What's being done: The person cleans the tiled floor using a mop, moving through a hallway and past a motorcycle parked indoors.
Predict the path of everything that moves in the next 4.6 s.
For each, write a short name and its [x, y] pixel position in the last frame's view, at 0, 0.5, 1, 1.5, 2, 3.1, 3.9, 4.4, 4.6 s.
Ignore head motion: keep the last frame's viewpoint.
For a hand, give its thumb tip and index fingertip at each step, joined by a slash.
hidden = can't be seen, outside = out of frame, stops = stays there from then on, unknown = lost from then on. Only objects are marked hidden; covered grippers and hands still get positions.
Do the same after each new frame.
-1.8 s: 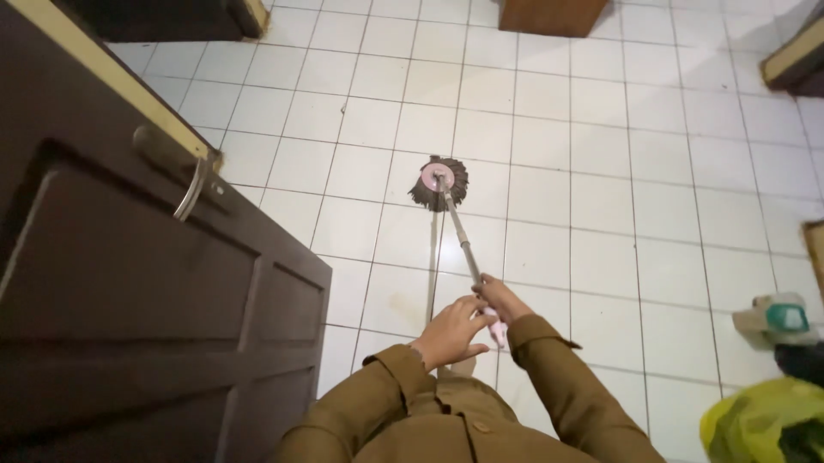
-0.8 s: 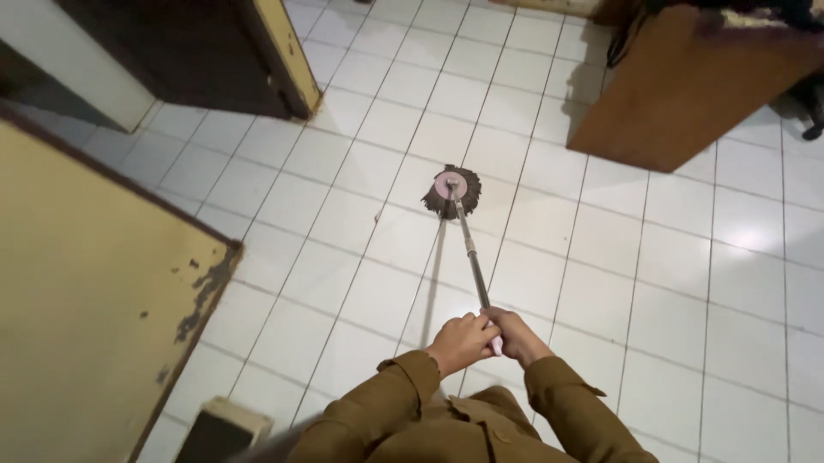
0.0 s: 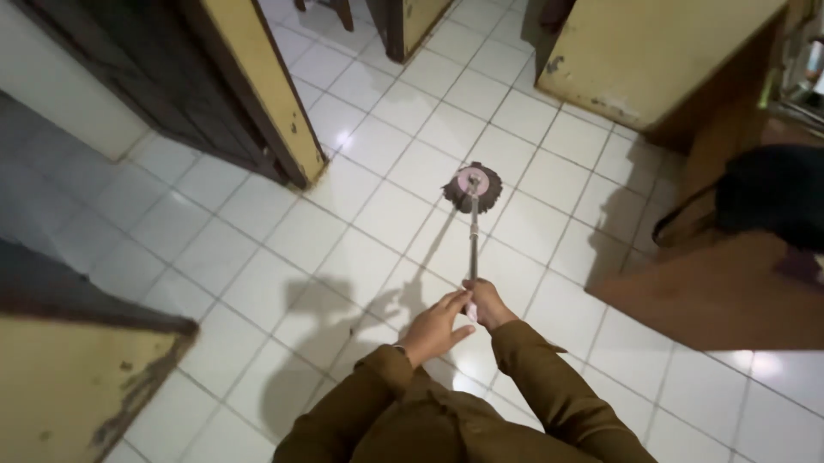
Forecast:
spin mop with pink head and metal handle: [474, 225] [494, 112] [516, 24] outside outside outside outside outside outside
left hand: [472, 328]/[467, 292] [487, 170]/[493, 152] [489, 49]/[490, 42] outside outside outside outside outside outside
right hand: [467, 281]/[462, 285] [489, 164]/[487, 168] [511, 64]/[510, 73] outside outside outside outside outside outside

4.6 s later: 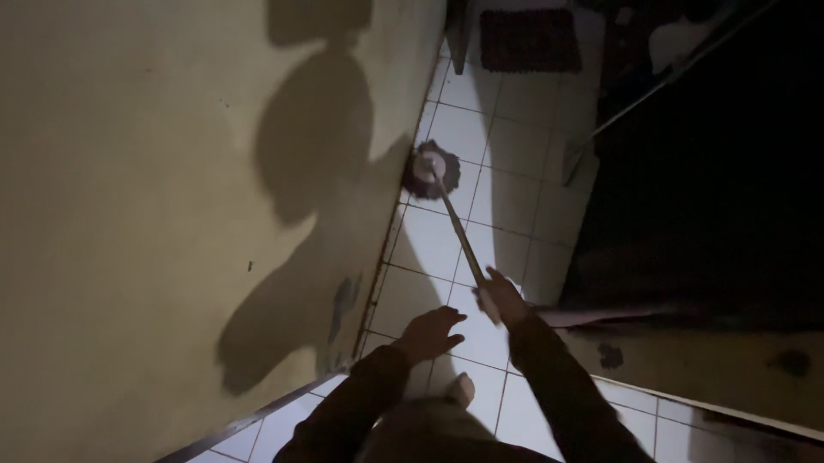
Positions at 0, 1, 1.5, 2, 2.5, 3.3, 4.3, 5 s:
spin mop with pink head and metal handle: [456, 221] [496, 279] [526, 332] [521, 321] [525, 392] [510, 430] [461, 425] [398, 409]
left hand: [460, 341]/[462, 318] [432, 373]/[439, 352] [479, 429]/[485, 402] outside/[525, 414] outside outside outside outside
right hand: [483, 282]/[486, 273] [510, 376]/[519, 364] [566, 446]/[571, 415] [511, 383]/[511, 386] [537, 452]/[537, 436] outside outside/[445, 447] outside

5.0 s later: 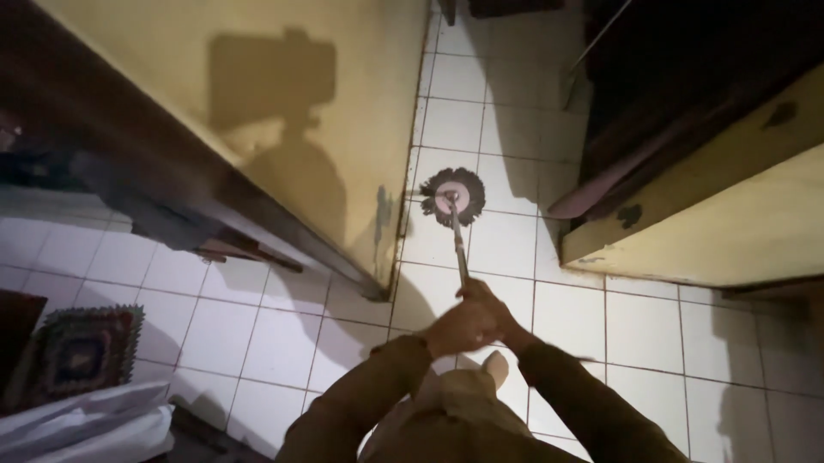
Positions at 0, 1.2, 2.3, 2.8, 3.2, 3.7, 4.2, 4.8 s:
spin mop with pink head and metal handle: [457, 237] [489, 336] [544, 172] [537, 180] [531, 189] [582, 304] [677, 371] [674, 366]
left hand: [502, 338]/[492, 331] outside [537, 269]/[525, 260] [532, 276]/[522, 270] [524, 290]/[510, 281] [599, 431]/[583, 416] outside [616, 453]/[618, 447]
right hand: [462, 315]/[455, 295] [470, 409]/[481, 410] [515, 240]/[513, 229] [514, 249]/[508, 233] [500, 250]/[505, 241] [558, 367]/[559, 360] [619, 404]/[625, 404] [598, 392]/[604, 396]

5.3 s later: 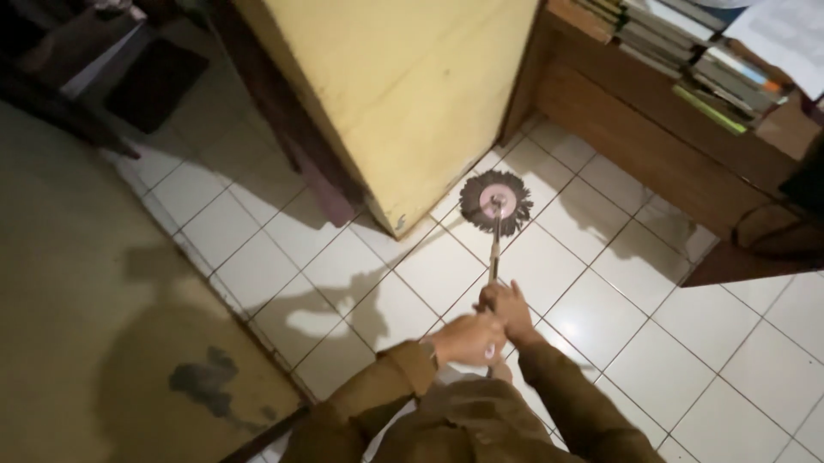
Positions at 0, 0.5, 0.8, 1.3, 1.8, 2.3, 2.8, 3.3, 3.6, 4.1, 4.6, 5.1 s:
spin mop with pink head and metal handle: [496, 244] [554, 175] [591, 139] [615, 152] [572, 187] [461, 302] [385, 279] [403, 318] [354, 313] [398, 350] [355, 367] [387, 366]
left hand: [500, 358]/[488, 352] [560, 275]/[555, 268] [604, 229]/[589, 224] [619, 235]/[608, 236] [604, 285]/[593, 287] [566, 366]/[552, 372] [500, 307]/[495, 314] [517, 304]/[516, 310] [443, 301]/[439, 302] [490, 324]/[486, 337] [452, 346]/[443, 345] [484, 331]/[482, 343]
right hand: [476, 309]/[485, 305] [531, 238]/[535, 234] [569, 201]/[576, 197] [587, 202]/[596, 202] [557, 251]/[564, 246] [487, 357]/[490, 348] [454, 315]/[440, 307] [455, 321]/[455, 328] [423, 302]/[391, 296] [441, 344]/[432, 348] [437, 343]/[400, 354] [442, 361]/[425, 368]

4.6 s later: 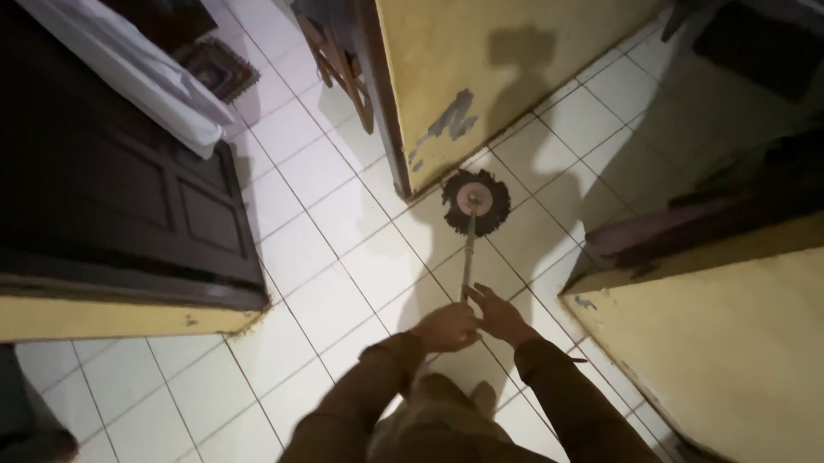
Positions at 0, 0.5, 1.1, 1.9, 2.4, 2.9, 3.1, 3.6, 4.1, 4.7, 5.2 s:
spin mop with pink head and metal handle: [470, 242] [462, 271] [468, 288] [400, 372] [402, 309] [375, 241] [363, 232] [314, 169] [278, 146] [246, 103] [217, 102]
left hand: [479, 338]/[480, 329] [491, 374]/[478, 369] [472, 372]/[477, 355] outside [470, 405]/[466, 403] [437, 325]/[439, 320] [420, 314]/[421, 309] [375, 233]/[367, 234] [337, 216]/[326, 213] [295, 157]/[288, 163] [290, 144]/[290, 147]
right hand: [473, 321]/[466, 284] [456, 323]/[450, 306] [464, 327]/[452, 337] [415, 407]/[418, 424] [419, 337]/[426, 345] [439, 290]/[422, 273] [437, 290]/[412, 265] [347, 213]/[336, 201] [318, 207]/[305, 195] [274, 160]/[278, 149] [257, 137]/[253, 134]

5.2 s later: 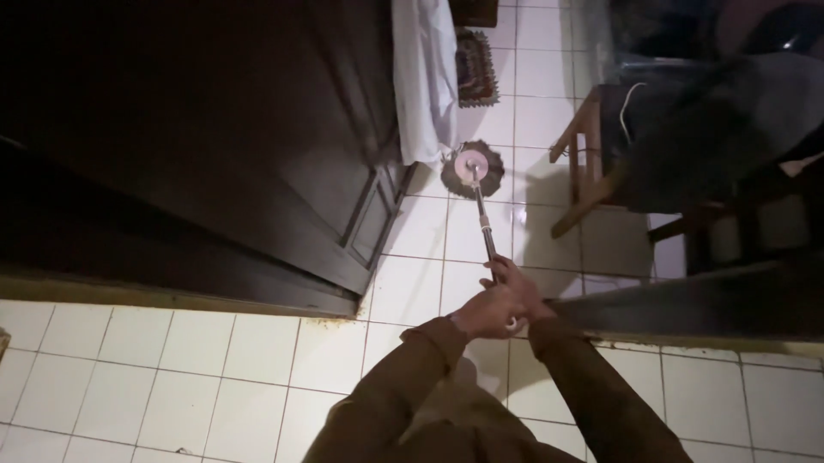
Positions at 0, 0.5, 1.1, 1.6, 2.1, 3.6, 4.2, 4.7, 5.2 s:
spin mop with pink head and metal handle: [483, 215] [396, 269] [345, 330] [384, 351] [423, 462] outside outside outside [322, 421]
left hand: [523, 324]/[517, 320] [413, 387]/[405, 384] outside outside outside outside outside outside outside
right hand: [490, 272]/[487, 260] [388, 334]/[392, 323] [330, 390]/[339, 385] [372, 399]/[383, 404] outside outside outside outside outside

